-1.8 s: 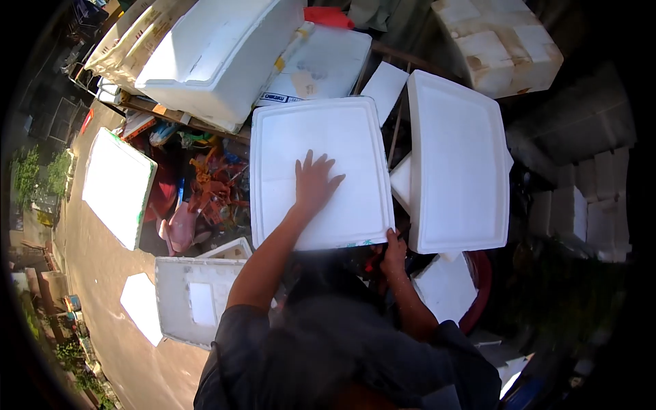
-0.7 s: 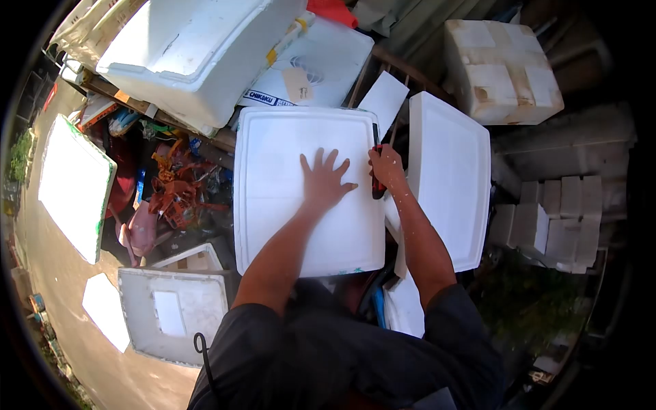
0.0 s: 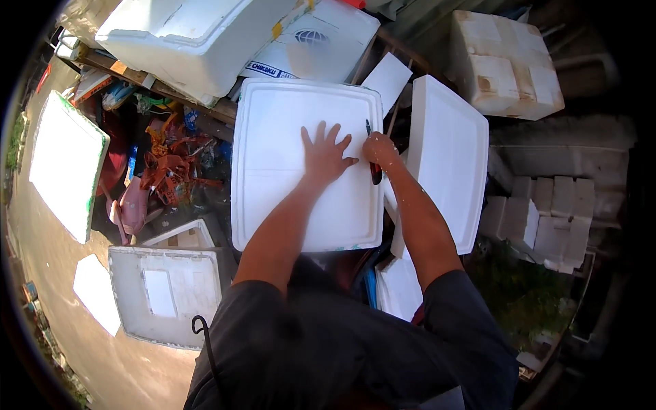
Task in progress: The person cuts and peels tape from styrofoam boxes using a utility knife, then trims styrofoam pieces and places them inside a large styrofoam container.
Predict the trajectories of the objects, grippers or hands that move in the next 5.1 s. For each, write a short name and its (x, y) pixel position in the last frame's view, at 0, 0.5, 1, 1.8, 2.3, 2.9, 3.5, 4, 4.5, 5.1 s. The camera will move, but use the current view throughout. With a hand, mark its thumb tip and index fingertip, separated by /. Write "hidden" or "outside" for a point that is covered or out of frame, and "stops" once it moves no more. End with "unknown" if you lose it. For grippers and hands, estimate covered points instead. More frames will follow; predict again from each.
white styrofoam lid: (308, 167) (308, 169) (312, 171) (313, 167) (294, 182) (258, 211) (187, 175) (153, 186) (152, 199) (183, 212)
red and black utility knife: (373, 156) (374, 267) (367, 287) (361, 296) (440, 198) (433, 217) stops
clear tape with green print: (348, 247) (346, 247) (355, 245) (349, 241) (353, 255) (324, 310) (283, 216) (292, 221) (289, 270) (285, 256)
left hand: (355, 159)/(348, 136) (354, 160)/(347, 136) (339, 164)/(338, 139) (262, 155)/(235, 149) (230, 203)/(225, 199) (206, 221)/(215, 216) (165, 232)/(179, 227) (135, 260)/(139, 246) (126, 247)/(130, 233) (177, 219)/(169, 199)
right hand: (369, 146)/(371, 146) (366, 256)/(375, 257) (359, 266)/(358, 268) (363, 299)/(357, 295) (426, 200)/(429, 188) (304, 200)/(289, 204) (321, 227)/(310, 218) (301, 221)/(297, 220) (261, 288)/(246, 232) (262, 307)/(248, 271)

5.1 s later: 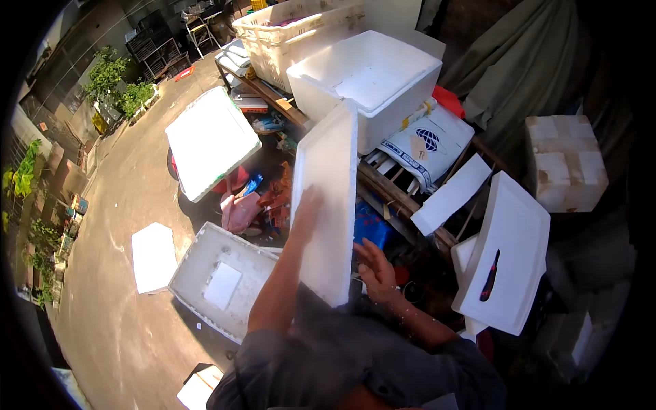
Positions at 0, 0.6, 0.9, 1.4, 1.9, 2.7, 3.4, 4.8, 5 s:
white styrofoam lid: (326, 200) (344, 231) (352, 242) (347, 237) (248, 233) (170, 245) (222, 255) (261, 244) (266, 246)
narrow styrofoam rim strip: hidden (358, 235) (360, 242) (364, 255) (360, 265) (305, 247) hidden (397, 313) (402, 311)
clear tape with green print: (382, 255) (392, 222) (398, 202) (400, 186) (373, 218) (271, 213) (323, 260) (356, 276) (358, 276)
left hand: (324, 198)/(318, 190) (332, 267)/(330, 244) (335, 280)/(336, 254) (323, 287)/(320, 270) (218, 280)/(216, 271) (148, 304)/(148, 292) (182, 304)/(184, 292) (217, 284)/(219, 277) (218, 283)/(221, 277)
right hand: (359, 268)/(362, 239) (407, 218)/(403, 211) (407, 200)/(404, 195) (426, 182)/(424, 186) (438, 206)/(440, 210) (370, 191)/(367, 190) (322, 230)/(325, 236) (304, 178)/(307, 180) (310, 180)/(313, 181)

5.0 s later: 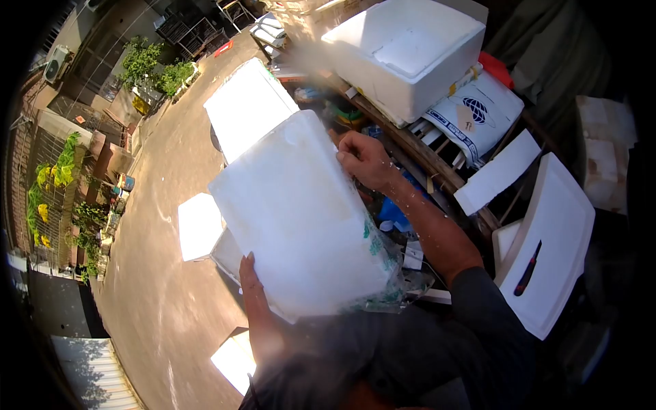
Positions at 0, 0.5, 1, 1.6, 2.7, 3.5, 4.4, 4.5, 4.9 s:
white styrofoam lid: (301, 217) (300, 209) (305, 208) (302, 219) (199, 263) (250, 240) (301, 263) (299, 261) (302, 257)
narrow styrofoam rim strip: (433, 295) (440, 297) (441, 301) (426, 288) (478, 216) (470, 218) (460, 229) (457, 226) (450, 174)
clear tape with green print: (384, 258) (396, 257) (399, 257) (387, 240) (505, 186) (472, 182) (442, 178) (432, 177) (428, 192)
left hand: (251, 254)/(255, 247) (248, 242)/(253, 231) (252, 240)/(255, 229) (250, 250)/(257, 245) (190, 287)/(189, 285) (252, 271)/(244, 265) (285, 301)/(283, 285) (290, 286)/(285, 271) (398, 210)/(399, 199)
right hand: (338, 154)/(342, 154) (358, 126)/(358, 128) (351, 126)/(355, 131) (399, 175)/(395, 168) (549, 155)/(542, 152) (463, 130)/(463, 135) (426, 149)/(426, 146) (423, 153)/(421, 147) (413, 194)/(410, 186)

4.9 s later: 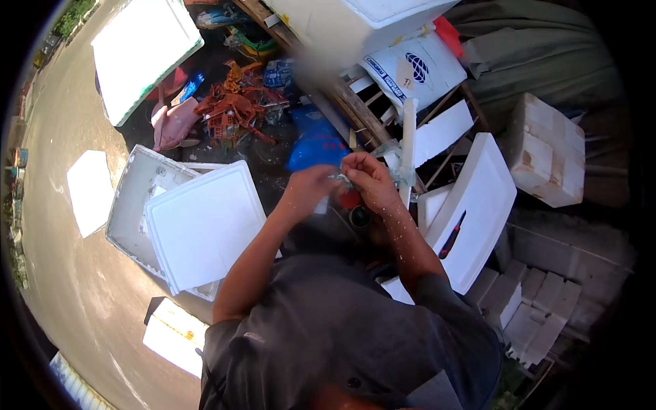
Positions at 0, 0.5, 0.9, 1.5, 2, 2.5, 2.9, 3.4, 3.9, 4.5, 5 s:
narrow styrofoam rim strip: (407, 152) (407, 168) (409, 172) (415, 174) (439, 187) (404, 198) (397, 195) (396, 184) (438, 160) (487, 175) (399, 181)
clear tape with green print: (374, 166) (371, 173) (338, 165) (332, 159) (355, 179) (372, 199) (373, 210) (367, 187) (319, 164) (301, 146) (313, 166)
long flat styrofoam slat: (439, 133) (439, 133) (389, 155) (417, 171) stops
left hand: (334, 184)/(333, 168) (337, 167)/(337, 171) (245, 151)/(259, 143) (221, 132)/(233, 136) (263, 107)/(278, 111) (383, 164)/(384, 150) (372, 170)/(369, 157) (351, 138)/(340, 137) (244, 141)/(247, 141) (215, 125)/(222, 116) (218, 136)/(224, 125)
right hand: (357, 167)/(351, 156) (401, 149)/(408, 145) (448, 139)/(437, 136) (461, 141)/(442, 130) (458, 162)/(447, 149) (402, 211)/(389, 185) (400, 211)/(385, 188) (398, 176)/(386, 163) (488, 150)/(476, 136) (532, 175)/(522, 171) (432, 151)/(422, 153)

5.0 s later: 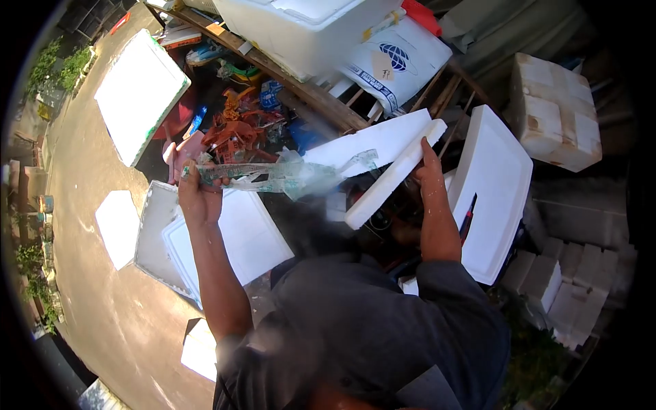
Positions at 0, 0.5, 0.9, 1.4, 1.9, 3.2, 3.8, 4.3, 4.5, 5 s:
white styrofoam lid: (231, 244) (231, 244) (231, 244) (231, 244) (231, 244) (231, 244) (231, 244) (224, 245) (225, 246) (197, 250)
narrow styrofoam rim strip: (396, 174) (393, 170) (389, 158) (437, 135) (413, 118) hidden hidden hidden hidden hidden
clear tape with green print: (277, 174) (276, 191) (279, 203) (202, 194) (247, 208) (194, 127) (209, 108) hidden hidden hidden
long flat styrofoam slat: (361, 149) (361, 149) (361, 149) (402, 108) (367, 93) hidden hidden hidden hidden hidden
small rectangular styrofoam sheet: hidden hidden hidden hidden hidden (179, 243) (179, 243) (182, 240) (182, 238) (129, 269)
left hand: (189, 163)/(194, 154) (205, 179)/(209, 174) (197, 199)/(204, 190) (138, 226)/(142, 216) (214, 202)/(212, 187) (178, 298)/(180, 299) (186, 255)/(189, 261) (189, 251)/(185, 263) (188, 249)/(186, 260) (138, 284)/(142, 286)
right hand: (423, 137)/(415, 141) (409, 128)/(406, 135) (408, 115)/(405, 119) (472, 103)/(468, 108) (454, 98)/(452, 106) (196, 122)/(200, 116) (210, 105)/(221, 102) (216, 183)/(217, 168) (228, 192)/(232, 181) (217, 197)/(223, 186)

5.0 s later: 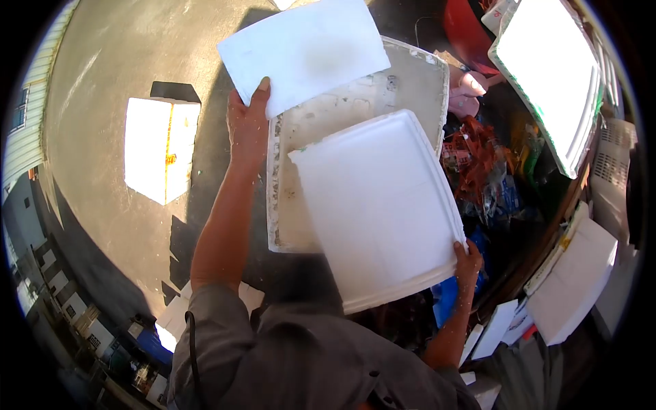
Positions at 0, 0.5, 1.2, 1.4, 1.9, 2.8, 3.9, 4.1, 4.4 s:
white styrofoam lid: (377, 207) (349, 140) (348, 170) (347, 176) (339, 164) (349, 156) (247, 167) (204, 187) (182, 200)
small rectangular styrofoam sheet: (303, 51) (244, 125) (169, 163) (156, 184) (205, 184) (370, 147) (254, 174) (215, 190) (196, 206)
large worn styrofoam box: (354, 143) (356, 142) (369, 166) (370, 168) (367, 162) (364, 164) (232, 173) (178, 204) (186, 223)
left hand: (269, 84)/(259, 83) (231, 166)/(230, 166) (172, 200)/(181, 193) (167, 217)/(175, 210) (205, 224)/(205, 215) (312, 195)/(286, 179) (170, 243)/(162, 231) (161, 271)/(161, 264) (177, 286)/(181, 279)
right hand: (458, 244)/(464, 239) (420, 209)/(436, 203) (445, 229)/(451, 214) (454, 228)/(459, 212) (442, 210)/(451, 197) (404, 160)/(405, 154) (463, 172)/(459, 161) (357, 177)/(354, 179) (331, 158)/(326, 162)

